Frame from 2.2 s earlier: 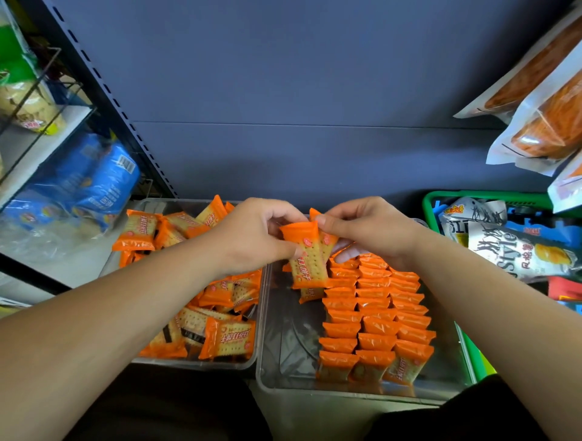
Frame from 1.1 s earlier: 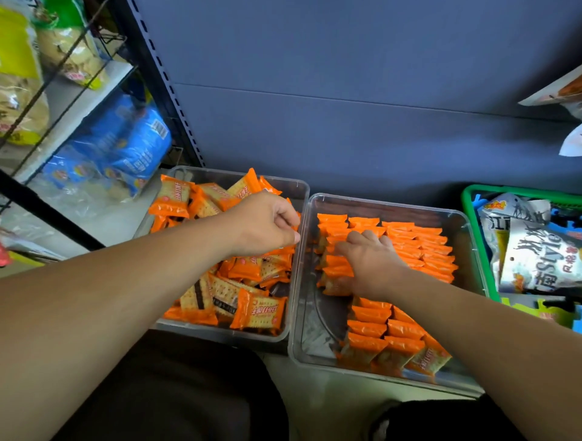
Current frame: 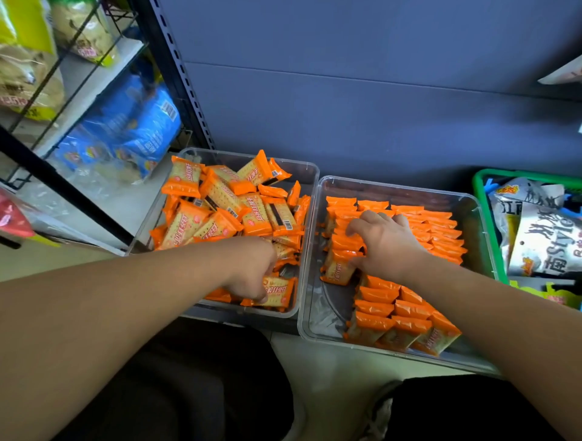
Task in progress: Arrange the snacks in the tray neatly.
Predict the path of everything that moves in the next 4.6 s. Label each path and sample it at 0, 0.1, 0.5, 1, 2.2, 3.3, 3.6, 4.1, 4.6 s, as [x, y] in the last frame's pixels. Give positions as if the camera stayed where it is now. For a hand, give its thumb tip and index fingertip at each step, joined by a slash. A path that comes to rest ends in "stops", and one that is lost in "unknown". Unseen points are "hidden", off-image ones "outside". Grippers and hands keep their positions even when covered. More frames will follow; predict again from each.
orange cracker packet: [274, 293] [273, 289] [288, 210] [268, 222] hidden hidden hidden hidden hidden
orange cracker packet: [213, 276] [213, 276] [213, 276] [212, 277] [319, 195] [339, 281] [338, 285] [349, 293] [349, 293]
orange cracker packet: hidden hidden hidden hidden hidden [286, 240] [313, 239] [355, 239] [333, 272]
left hand: [268, 300]/[268, 273] [270, 287]/[272, 262] [276, 232]/[274, 218] [213, 275]/[217, 249] [309, 211]/[301, 191] [283, 232]/[300, 228] [304, 234]/[313, 233] [335, 240]/[346, 230] [347, 241]/[347, 218]
right hand: [347, 259]/[345, 229] [345, 253]/[344, 228] [305, 207]/[300, 197] [273, 205]/[272, 203] [325, 170]/[320, 185] [334, 278]/[338, 244] [333, 270]/[338, 235] [363, 234]/[370, 221] [331, 264]/[331, 227]

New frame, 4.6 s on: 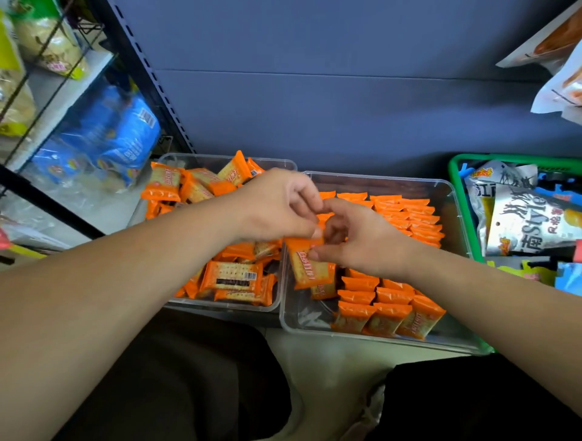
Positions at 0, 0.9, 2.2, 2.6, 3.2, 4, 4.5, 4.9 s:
orange cracker packet: [308, 264] [313, 298] [311, 306] hidden hidden hidden hidden hidden
orange cracker packet: [233, 276] [238, 286] [319, 277] [315, 307] [319, 304] [327, 310] stops
orange cracker packet: hidden hidden [257, 283] [255, 287] [244, 271] [248, 251] [274, 225] [322, 245]
left hand: [319, 233]/[319, 211] [229, 294]/[239, 272] [247, 298]/[252, 289] [251, 312]/[251, 295] [247, 266]/[244, 264] [248, 243]/[242, 239] [270, 209]/[274, 204] [317, 255]/[322, 234]
right hand: [307, 257]/[306, 221] [310, 283]/[314, 259] [324, 272]/[328, 266] [313, 299]/[311, 282] [311, 288]/[317, 270] [274, 241]/[281, 206] [279, 211]/[279, 204] [371, 269]/[371, 246]

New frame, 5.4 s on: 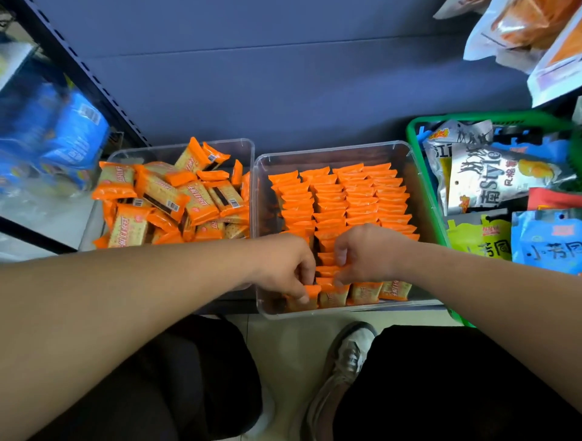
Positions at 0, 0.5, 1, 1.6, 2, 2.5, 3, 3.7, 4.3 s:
orange cracker packet: [192, 157] [192, 157] [192, 157] [192, 157] [192, 158] [190, 161] [182, 158] [201, 163] [205, 162]
left hand: [307, 301]/[306, 288] [302, 285]/[297, 264] [302, 252]/[304, 241] [181, 173]/[184, 166] [183, 155]/[185, 149] [185, 158]/[186, 143] [176, 191]/[180, 172] [199, 165]/[197, 146] [207, 161]/[201, 141]
right hand: [332, 284]/[340, 266] [338, 283]/[349, 263] [345, 224]/[356, 225] [220, 164]/[226, 161] [236, 158]/[235, 151] [242, 160]/[234, 157] [239, 159]/[245, 133] [235, 151]/[245, 134] [239, 154]/[245, 131]

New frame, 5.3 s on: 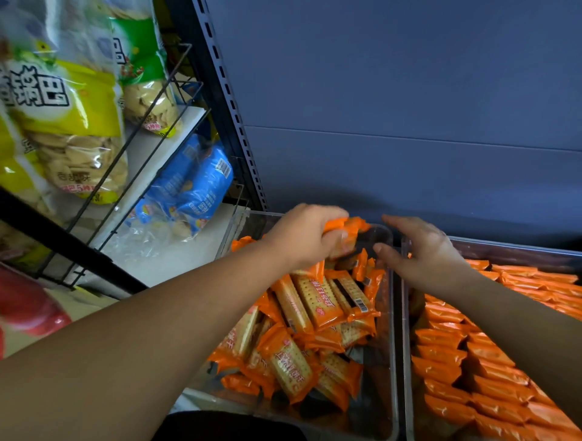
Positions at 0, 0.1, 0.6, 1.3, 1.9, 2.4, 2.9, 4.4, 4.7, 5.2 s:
orange cracker packet: [344, 235] [341, 206] [257, 324] [242, 345] [258, 354] [254, 343] stops
left hand: [343, 225]/[346, 215] [337, 202]/[338, 186] [246, 326]/[246, 307] [235, 372]/[219, 324] [245, 390]/[227, 378] [368, 262]/[363, 248] [382, 305]/[380, 268] [358, 282]/[358, 269] [364, 293]/[355, 258] [352, 287]/[354, 276]
right hand: [378, 246]/[382, 217] [374, 242]/[378, 209] [311, 298]/[311, 295] [317, 298]/[319, 302] [314, 333]/[323, 340] [391, 242]/[393, 245] [386, 249]/[382, 240] [383, 262]/[378, 248] [383, 263]/[379, 256] [382, 263]/[378, 256]

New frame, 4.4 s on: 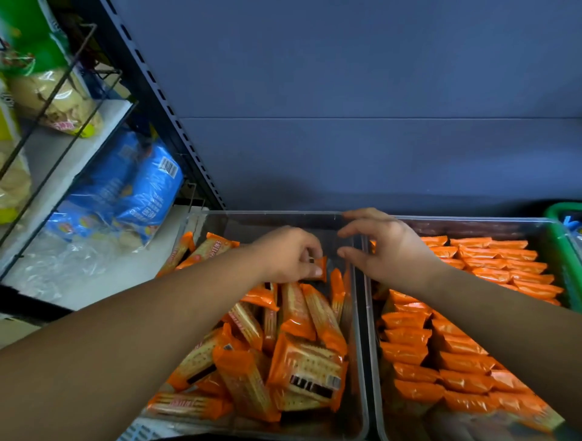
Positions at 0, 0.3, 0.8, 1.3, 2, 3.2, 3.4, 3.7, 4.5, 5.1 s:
orange cracker packet: [316, 268] [315, 269] [315, 275] [323, 233] [327, 230] [344, 217] [331, 236] [326, 238] [322, 244] [319, 250]
orange cracker packet: [324, 318] [324, 318] [324, 318] [324, 318] [324, 318] [326, 330] [308, 300] [294, 258] [338, 236] [369, 231]
left hand: [322, 274]/[322, 259] [330, 283]/[320, 248] [316, 279]/[318, 267] [310, 223]/[318, 208] [304, 197]/[315, 196] [325, 318]/[321, 258] [300, 287]/[303, 252] [284, 246]/[287, 224] [322, 226]/[318, 205] [338, 267]/[323, 265]
right hand: [343, 250]/[338, 236] [343, 251]/[339, 244] [342, 252]/[338, 245] [338, 225]/[327, 219] [348, 222]/[346, 203] [346, 212]/[353, 200] [334, 225]/[335, 214] [332, 232]/[332, 215] [336, 222]/[334, 214] [365, 211]/[366, 215]

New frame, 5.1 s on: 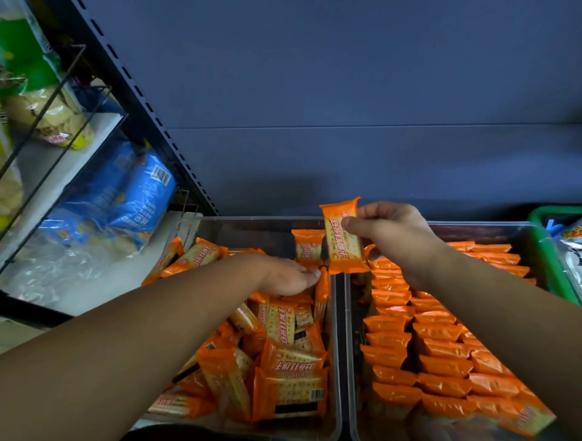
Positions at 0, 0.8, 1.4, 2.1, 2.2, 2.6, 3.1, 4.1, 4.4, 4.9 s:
orange cracker packet: [308, 247] [308, 247] [308, 247] [308, 247] [296, 257] [306, 255] [304, 251] [300, 243] [300, 243] hidden
orange cracker packet: [343, 236] [335, 234] [314, 238] [315, 220] [320, 224] [328, 221] [305, 238] [307, 278] stops
orange cracker packet: [300, 289] [287, 242] [292, 229] [314, 207] [318, 211] [325, 210] [302, 224] [302, 252] [302, 252] hidden
left hand: [322, 271]/[311, 269] [284, 247]/[278, 225] [296, 245]/[292, 228] [271, 261]/[274, 259] [285, 247]/[287, 239] [298, 249]/[296, 243] [274, 253]/[283, 244] [284, 266]/[282, 244] [260, 312]/[258, 286] [203, 265]/[216, 242]
right hand: [343, 217]/[346, 220] [339, 217]/[345, 215] [323, 230]/[325, 203] [321, 224]/[329, 193] [324, 227]/[332, 197] [336, 228]/[346, 198] [314, 241]/[308, 210] [324, 242]/[320, 231] [313, 247]/[310, 243] [294, 259]/[297, 262]

